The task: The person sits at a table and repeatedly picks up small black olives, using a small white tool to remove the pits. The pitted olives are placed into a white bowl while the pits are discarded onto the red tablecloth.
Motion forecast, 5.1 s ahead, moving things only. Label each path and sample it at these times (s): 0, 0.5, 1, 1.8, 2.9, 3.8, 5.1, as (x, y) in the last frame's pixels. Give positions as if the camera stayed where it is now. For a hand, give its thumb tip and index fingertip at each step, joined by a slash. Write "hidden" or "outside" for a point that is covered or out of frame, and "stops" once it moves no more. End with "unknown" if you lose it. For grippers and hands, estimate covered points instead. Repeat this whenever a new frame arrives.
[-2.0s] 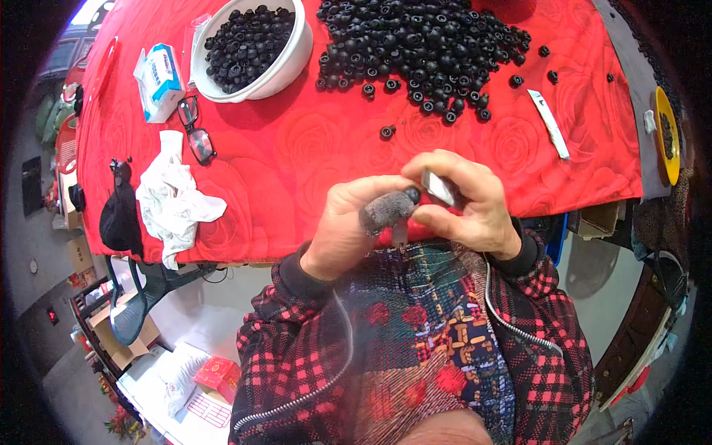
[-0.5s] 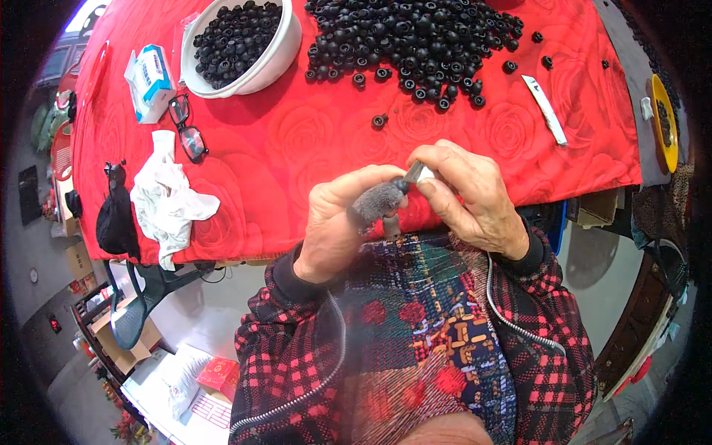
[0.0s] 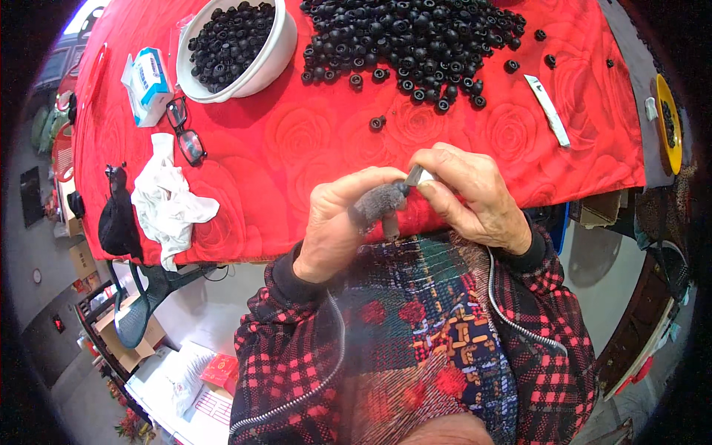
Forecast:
small blade with white wrapped handle: (421, 177) (433, 168) (443, 228) (421, 182) (405, 225) (409, 171) (419, 224)
grey-white handled tool: (389, 226) (383, 238) (377, 250) (387, 236) (372, 211) (383, 223) (389, 246)
small black olive: (403, 188) (395, 176) (405, 215) (401, 196) (378, 171) (397, 184) (397, 195)
left hand: (384, 194)/(401, 176) (382, 191)/(389, 165) (395, 211)/(407, 210) (388, 208)/(403, 187) (371, 178)/(382, 164) (381, 194)/(398, 173) (382, 194)/(403, 186)
right hand: (424, 188)/(418, 170) (406, 180)/(408, 163) (408, 230)/(398, 203) (426, 193)/(415, 176) (419, 220)/(409, 208) (415, 180)/(409, 167) (403, 208)/(403, 191)

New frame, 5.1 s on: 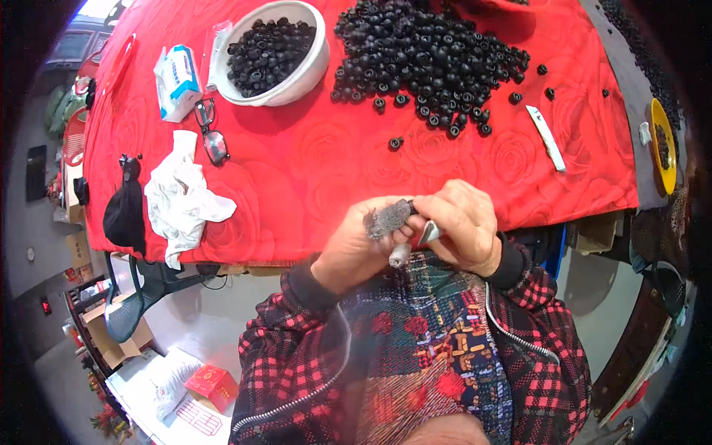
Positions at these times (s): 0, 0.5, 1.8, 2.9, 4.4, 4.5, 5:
small blade with white wrapped handle: (429, 233) (432, 192) (456, 192) (456, 206) (429, 188) stops
grey-white handled tool: (399, 254) (234, 90) (389, 217) (402, 243) (402, 235) stops
small black olive: (395, 144) (395, 144) (401, 179) (426, 205) (415, 199) stops
left hand: (396, 206)/(415, 200) (221, 65)/(219, 44) (378, 161)/(403, 160) (409, 228)/(421, 209) (408, 218)/(420, 190) (408, 218)/(420, 191) (411, 209)/(421, 196)
right hand: (415, 219)/(417, 201) (426, 195)/(428, 180) (424, 197)/(430, 173) (420, 220)/(420, 195) (434, 199)/(429, 180) stops

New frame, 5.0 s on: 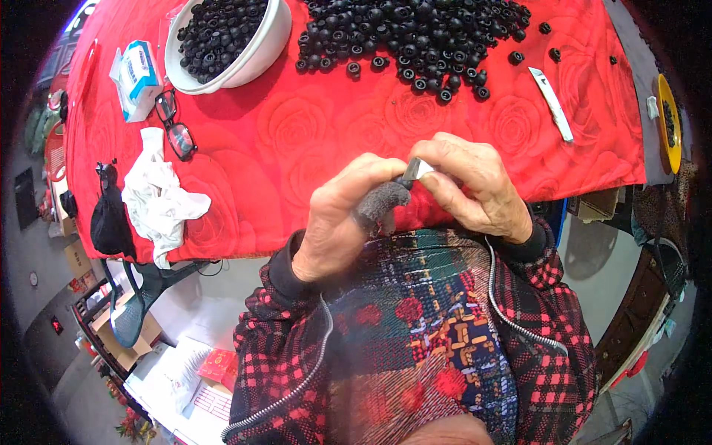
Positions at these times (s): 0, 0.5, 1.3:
left hand: (399, 192)/(410, 174) (390, 190)/(410, 171) (385, 186)/(404, 166)

